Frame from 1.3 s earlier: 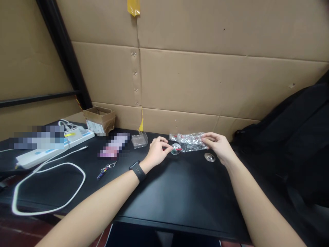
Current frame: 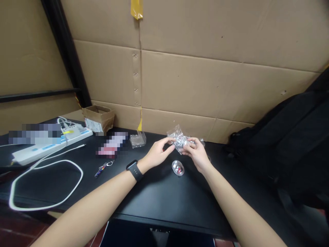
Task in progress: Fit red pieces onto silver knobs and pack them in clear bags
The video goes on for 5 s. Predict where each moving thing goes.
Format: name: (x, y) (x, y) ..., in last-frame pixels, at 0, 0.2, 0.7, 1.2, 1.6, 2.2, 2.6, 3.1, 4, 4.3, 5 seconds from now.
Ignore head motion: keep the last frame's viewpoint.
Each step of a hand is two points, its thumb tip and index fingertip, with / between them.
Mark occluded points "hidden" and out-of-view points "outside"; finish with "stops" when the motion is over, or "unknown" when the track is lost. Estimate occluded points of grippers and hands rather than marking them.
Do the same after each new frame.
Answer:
clear plastic bag: (178, 137) (174, 139) (165, 148) (136, 137) (123, 123) (122, 120) (117, 125) (137, 136) (143, 135) (142, 136) (138, 138)
left hand: (174, 146)/(177, 141) (170, 143)/(173, 142) (160, 143)/(167, 144) (140, 124)/(143, 123) (124, 123)/(123, 123) (120, 120)/(117, 121) (117, 129)/(114, 128) (128, 135)/(130, 134) (143, 143)/(143, 139) (139, 141)/(140, 134) (166, 151)/(173, 147)
right hand: (183, 144)/(189, 141) (183, 143)/(187, 139) (174, 146)/(178, 137) (154, 112)/(159, 110) (156, 122)/(159, 118) (159, 128)/(159, 123) (156, 129)/(156, 125) (138, 139)/(145, 126) (156, 133)/(154, 126) (175, 157)/(170, 144) (180, 179)/(174, 165)

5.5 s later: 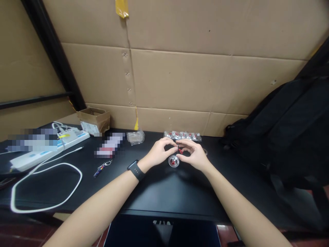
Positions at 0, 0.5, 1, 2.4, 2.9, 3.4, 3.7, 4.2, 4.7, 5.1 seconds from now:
clear plastic bag: hidden hidden hidden (168, 135) (168, 135) (168, 135) (168, 135) (168, 135) (163, 133) (160, 131)
round silver knob: (178, 148) (184, 144) (203, 149) (204, 153) hidden hidden hidden hidden hidden hidden
round silver knob: (174, 161) (174, 161) (174, 161) (177, 150) (204, 149) (202, 150) stops
small red piece: (179, 150) (169, 140) (157, 147) hidden hidden hidden hidden hidden hidden hidden
small red piece: (173, 163) (173, 163) (173, 163) (173, 149) (157, 146) (158, 147) (158, 147) hidden hidden hidden
left hand: (176, 149)/(178, 149) (167, 141)/(166, 142) (156, 144)/(156, 145) (170, 148)/(170, 149) (155, 143)/(156, 144) (155, 143)/(155, 146) (155, 140)/(156, 143) (153, 136)/(156, 135) (149, 132)/(153, 131) (153, 134)/(156, 132)
right hand: (178, 155)/(176, 142) (184, 150)/(182, 140) (205, 151)/(203, 143) (178, 157)/(176, 146) (203, 151)/(204, 144) (202, 155)/(202, 147) (202, 154)/(201, 147) (172, 141)/(168, 136) (163, 135)/(162, 132) (163, 128)/(161, 126)

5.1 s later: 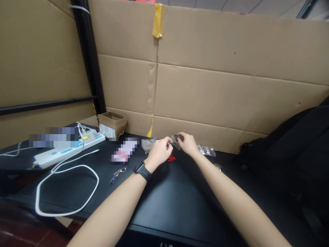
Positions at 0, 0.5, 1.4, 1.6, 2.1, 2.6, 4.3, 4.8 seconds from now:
clear plastic bag: (176, 142) (192, 156) (195, 156) (194, 158) (209, 148) (192, 158) (196, 163) (196, 157)
round silver knob: hidden (196, 154) (198, 156) (196, 158) (194, 173) (194, 177) stops
left hand: (170, 145)/(173, 143) (184, 156)/(186, 148) (191, 158)/(191, 156) (190, 158)/(188, 159) (191, 171)/(188, 172) (191, 159)/(190, 149) unknown
right hand: (179, 139)/(176, 136) (198, 153)/(197, 149) (201, 156)/(199, 151) (201, 156)/(198, 152) (212, 152)/(214, 146) (195, 160)/(195, 159) (199, 165)/(196, 144) (199, 157)/(202, 146)

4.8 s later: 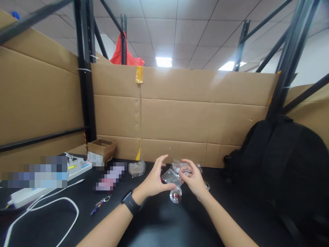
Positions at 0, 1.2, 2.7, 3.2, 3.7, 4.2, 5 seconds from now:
clear plastic bag: (174, 174) (137, 166) (143, 168) stops
round silver knob: (176, 195) (176, 195) (174, 195) (173, 177) (172, 179) (173, 178) (203, 183)
small red piece: hidden hidden (175, 197) (175, 179) (174, 180) (171, 177) (157, 179)
left hand: (175, 187)/(170, 159) (136, 164)/(137, 164) (139, 175)/(144, 168) (162, 176)/(163, 176) (171, 181)/(171, 183) (169, 178)/(171, 179) (156, 175)/(155, 177)
right hand: (178, 174)/(182, 163) (178, 176)/(179, 165) (177, 203)/(170, 190) (175, 179)/(173, 178) (171, 185)/(172, 178) (171, 185)/(172, 171) (204, 189)/(199, 178)

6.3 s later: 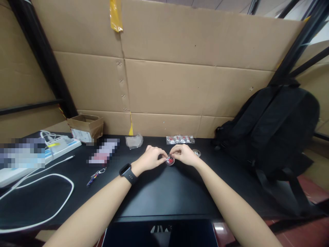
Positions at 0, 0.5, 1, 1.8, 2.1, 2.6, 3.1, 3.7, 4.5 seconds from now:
clear plastic bag: (170, 140) (170, 140) (170, 140) (170, 140) (170, 140) (170, 140) (170, 140) (167, 148) (169, 148)
round silver knob: (170, 160) (169, 157) (169, 151) (191, 143) (198, 149) (196, 152) stops
small red piece: (170, 161) (168, 159) (167, 152) (152, 147) (152, 149) (153, 150) (153, 150) hidden hidden
left hand: (167, 158)/(169, 160) (167, 158)/(167, 160) (164, 153)/(165, 154) (151, 146)/(149, 148) (151, 147)/(149, 150) (151, 147)/(148, 151) (153, 146)/(150, 149) (157, 149)/(156, 151) (165, 147)/(167, 143)
right hand: (171, 156)/(170, 156) (169, 159)/(166, 151) (167, 159)/(164, 146) (187, 148)/(184, 139) (198, 152)/(196, 143) (194, 156)/(192, 147) (172, 153)/(170, 146) (168, 155)/(167, 146) (172, 146)/(172, 142)

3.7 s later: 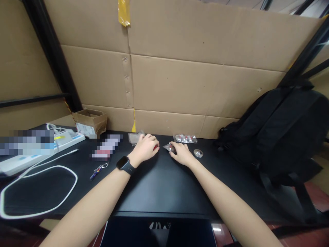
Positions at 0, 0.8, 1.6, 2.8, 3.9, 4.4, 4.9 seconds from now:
clear plastic bag: (169, 147) (172, 146) (168, 153) (169, 141) (161, 136) (168, 142) (170, 145)
round silver knob: hidden (171, 146) (169, 154) (169, 142) (180, 159) stops
left hand: (159, 147)/(158, 149) (168, 145)/(169, 142) (170, 150)/(171, 150) (166, 139)/(164, 139) (159, 141)/(156, 128) (166, 142)/(167, 140) (169, 145)/(170, 142)
right hand: (169, 153)/(169, 144) (175, 145)/(175, 141) (171, 152)/(168, 147) (170, 149)/(169, 145) (182, 158)/(184, 157) (175, 143)/(173, 140) (172, 146)/(171, 142)

